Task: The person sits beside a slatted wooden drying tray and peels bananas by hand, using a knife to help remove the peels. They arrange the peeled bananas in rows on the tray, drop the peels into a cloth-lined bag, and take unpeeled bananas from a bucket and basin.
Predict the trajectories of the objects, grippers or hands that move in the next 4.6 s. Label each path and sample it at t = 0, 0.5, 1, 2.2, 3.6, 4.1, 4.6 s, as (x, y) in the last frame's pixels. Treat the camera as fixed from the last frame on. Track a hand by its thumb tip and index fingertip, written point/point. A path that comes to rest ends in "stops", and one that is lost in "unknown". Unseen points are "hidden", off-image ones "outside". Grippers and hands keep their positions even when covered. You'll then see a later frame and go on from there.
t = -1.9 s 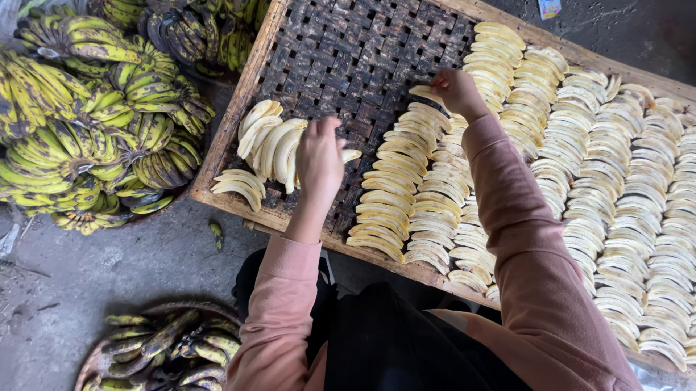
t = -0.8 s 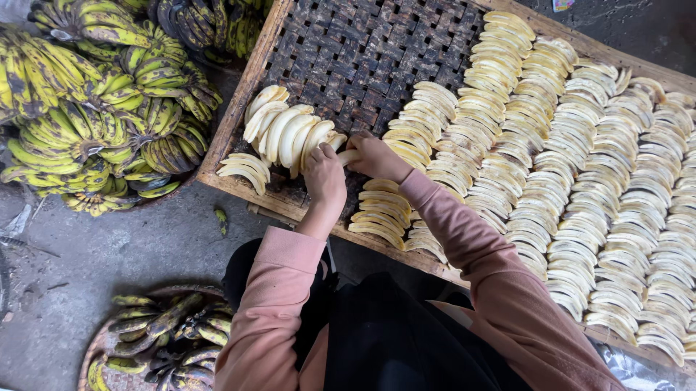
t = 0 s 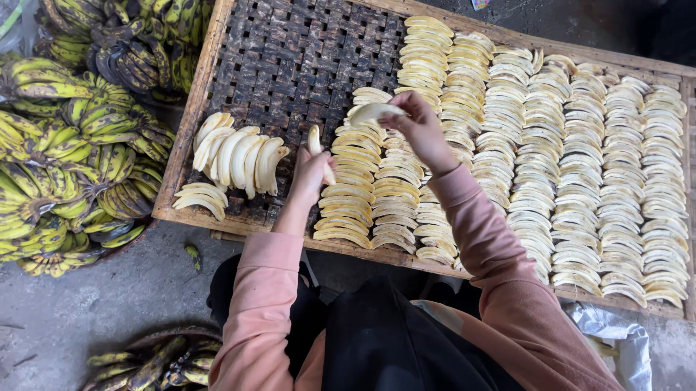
peeled banana slice: (373, 111) (326, 128) (355, 76) (368, 69) (375, 61) stops
peeled banana slice: (316, 147) (312, 135) (310, 145) (312, 138) (325, 120) (374, 49) (375, 53)
left hand: (331, 148)/(325, 145) (338, 136)/(324, 124) (327, 135)/(315, 135) (293, 132)/(301, 121) (319, 130)/(307, 120) (224, 113)/(218, 104) (210, 121)/(207, 114)
right hand: (388, 117)/(390, 106) (340, 145)/(339, 117) (355, 75)/(351, 76) (368, 60)/(367, 52) (325, 112)/(310, 105) (378, 33)/(371, 28) (270, 165)/(265, 138)

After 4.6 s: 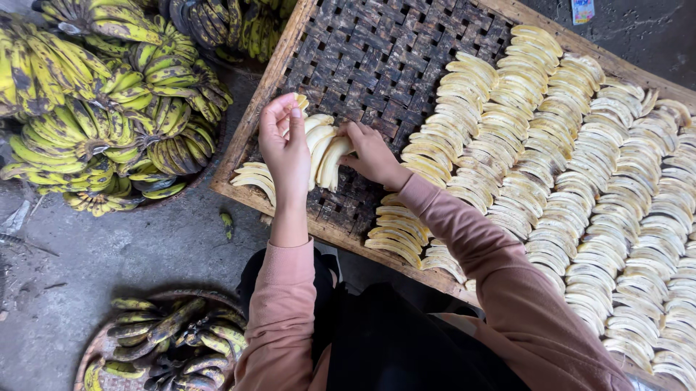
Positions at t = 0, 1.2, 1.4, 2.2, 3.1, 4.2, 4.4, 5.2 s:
peeled banana slice: (334, 161) (461, 45) (477, 42) stops
peeled banana slice: (326, 161) (381, 151) (382, 139) (454, 22) (478, 42) stops
peeled banana slice: hidden (338, 164) (338, 164) (338, 164) (336, 165) (397, 81) (475, 11) (485, 26)
peeled banana slice: hidden hidden hidden hidden (332, 168) (369, 141) (360, 136) (398, 102)
left hand: (296, 108)/(293, 98) (386, 135)/(379, 135) (387, 133)/(389, 126) (390, 131)/(372, 108) (312, 108)/(298, 94) (345, 133)/(355, 130) (365, 138)/(359, 127) (376, 131)/(356, 110)
right hand: (337, 161)/(339, 132) (472, 25)/(466, 14) (486, 23)/(483, 14) (470, 8)/outside (344, 168)/(351, 145) (403, 84)/(395, 80) outside (408, 84)/(397, 80)

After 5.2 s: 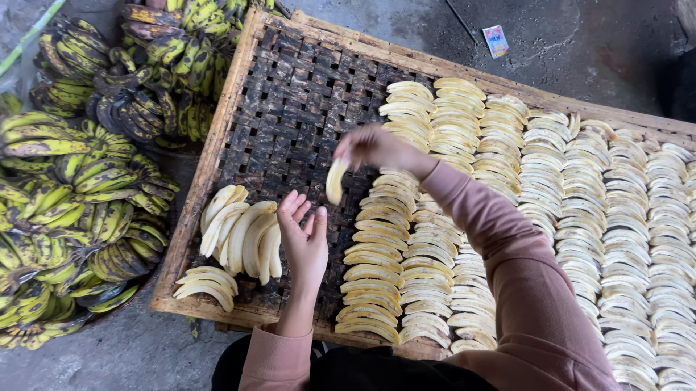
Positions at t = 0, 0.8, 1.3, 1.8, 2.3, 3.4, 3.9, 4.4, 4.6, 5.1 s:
peeled banana slice: (336, 180) (405, 83) (405, 83) (405, 83) (405, 83) hidden hidden hidden hidden hidden
peeled banana slice: hidden (269, 248) (259, 268) (264, 224) (291, 223) (284, 330) (275, 332) (282, 343) (286, 348) (286, 348)
peeled banana slice: hidden hidden hidden (259, 220) (291, 215) (246, 273) (257, 276) (275, 282) (287, 279) (300, 297)
left hand: (321, 211)/(297, 194) (211, 217)/(194, 210) (178, 230)/(160, 227) (221, 226)/(192, 219) (314, 214)/(298, 197) (218, 243)/(234, 223) (230, 243)/(247, 225) (251, 243)/(273, 226) (269, 248)/(294, 230) (242, 247)/(210, 234)
right hand: (345, 156)/(333, 155) (328, 158)/(328, 143) (268, 245)/(250, 244) (281, 227)/(273, 210) (301, 226)/(298, 206) (316, 309)/(314, 294) (297, 310)/(287, 296) (293, 315)/(289, 296) (307, 288)/(297, 272) (312, 291)/(318, 285)

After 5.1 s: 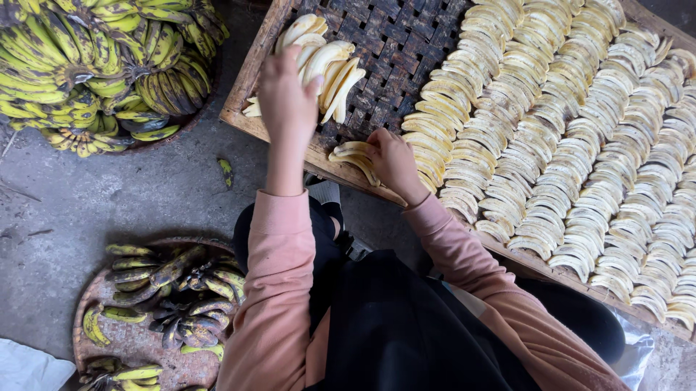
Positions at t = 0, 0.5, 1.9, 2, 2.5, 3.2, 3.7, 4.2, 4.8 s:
peeled banana slice: (346, 92) (360, 73) (392, 59) (397, 68) (358, 131) (374, 139) stops
peeled banana slice: hidden hidden (372, 67) (352, 57) (304, 43) (375, 69) (367, 125) (377, 126) (377, 126)
peeled banana slice: hidden hidden (366, 71) (347, 60) (297, 40) (365, 73) (358, 73) (383, 69) (376, 114)
peeled banana slice: hidden hidden (362, 78) (342, 66) (292, 44) (355, 76) (350, 74) (354, 75) (367, 66)
left hand: (320, 76)/(295, 52) (350, 85)/(343, 68) (387, 88)/(377, 59) (369, 69)/(359, 51) (317, 47)/(308, 36) (371, 81)/(362, 70) (336, 63)/(343, 46) (360, 72)/(356, 65) (355, 75)/(347, 50)
right hand: (365, 147)/(371, 143) (363, 146)/(370, 132) (386, 75)/(388, 71) (390, 77)/(395, 72) (374, 146)/(373, 136) (378, 92)/(373, 82) (377, 131)/(381, 121) (380, 89)/(375, 79) (375, 90)/(374, 82)

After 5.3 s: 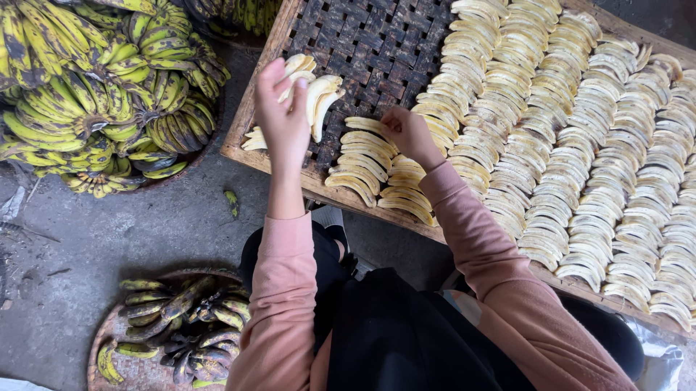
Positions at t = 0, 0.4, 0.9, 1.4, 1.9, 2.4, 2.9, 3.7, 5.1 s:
peeled banana slice: (323, 111) (316, 120) (339, 78) (380, 95) (378, 116) stops
peeled banana slice: (315, 100) (305, 117) (332, 76) (312, 84) (334, 88) (376, 99) (387, 101) stops
peeled banana slice: hidden hidden hidden hidden hidden (324, 110) (324, 118) (330, 88) (386, 92)
peeled banana slice: hidden hidden hidden hidden hidden (314, 95) (314, 95) (321, 92) (386, 80)
left hand: (303, 80)/(283, 61) (282, 78)/(265, 60) (341, 88)/(337, 71) (297, 79)/(301, 68) (327, 88)/(326, 80) (239, 84)/(219, 74) (252, 86)/(242, 73) (338, 92)/(341, 90) (261, 71)/(231, 58)
right hand: (378, 125)/(382, 118) (316, 102)/(297, 86) (339, 105)/(340, 94) (374, 101)/(371, 92) (374, 107)/(374, 95) (385, 94)/(384, 90) (330, 122)/(335, 95) (351, 115)/(338, 88) (393, 72)/(391, 66)

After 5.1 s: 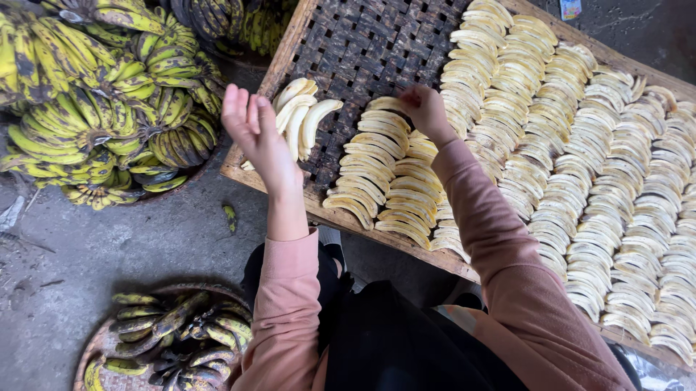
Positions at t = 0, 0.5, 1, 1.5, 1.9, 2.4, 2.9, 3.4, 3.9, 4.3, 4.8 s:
peeled banana slice: (315, 117) (311, 131) (360, 105) (428, 72) (397, 88) (397, 91) (397, 95) hidden hidden hidden hidden
peeled banana slice: (308, 123) (306, 131) (356, 105) (351, 111) (344, 107) (373, 91) (400, 78) (408, 86) (408, 86) hidden hidden
peeled banana slice: hidden hidden hidden hidden hidden (311, 127) (311, 127) (311, 127) (297, 124) (354, 84) (410, 74)
peeled banana slice: hidden hidden hidden hidden hidden (299, 125) (299, 125) (299, 125) (301, 136) (342, 126) (375, 99)
left hand: (262, 97)/(233, 84) (271, 110)/(252, 97) (350, 115)/(355, 103) (344, 103)/(345, 97) (327, 102)/(324, 95) (362, 115)/(351, 101) (321, 106)/(314, 94) (234, 113)/(222, 105) (258, 121)/(242, 116) (327, 115)/(334, 109) (370, 113)/(358, 96)
right hand: (392, 98)/(391, 92) (316, 117)/(307, 105) (358, 124)/(358, 114) (420, 75)/(425, 66) (394, 81)/(392, 75) (383, 99)/(374, 89) (397, 74)/(396, 70) (346, 93)/(337, 62) (314, 124)/(303, 109) (365, 83)/(359, 73) (398, 55)/(387, 49)

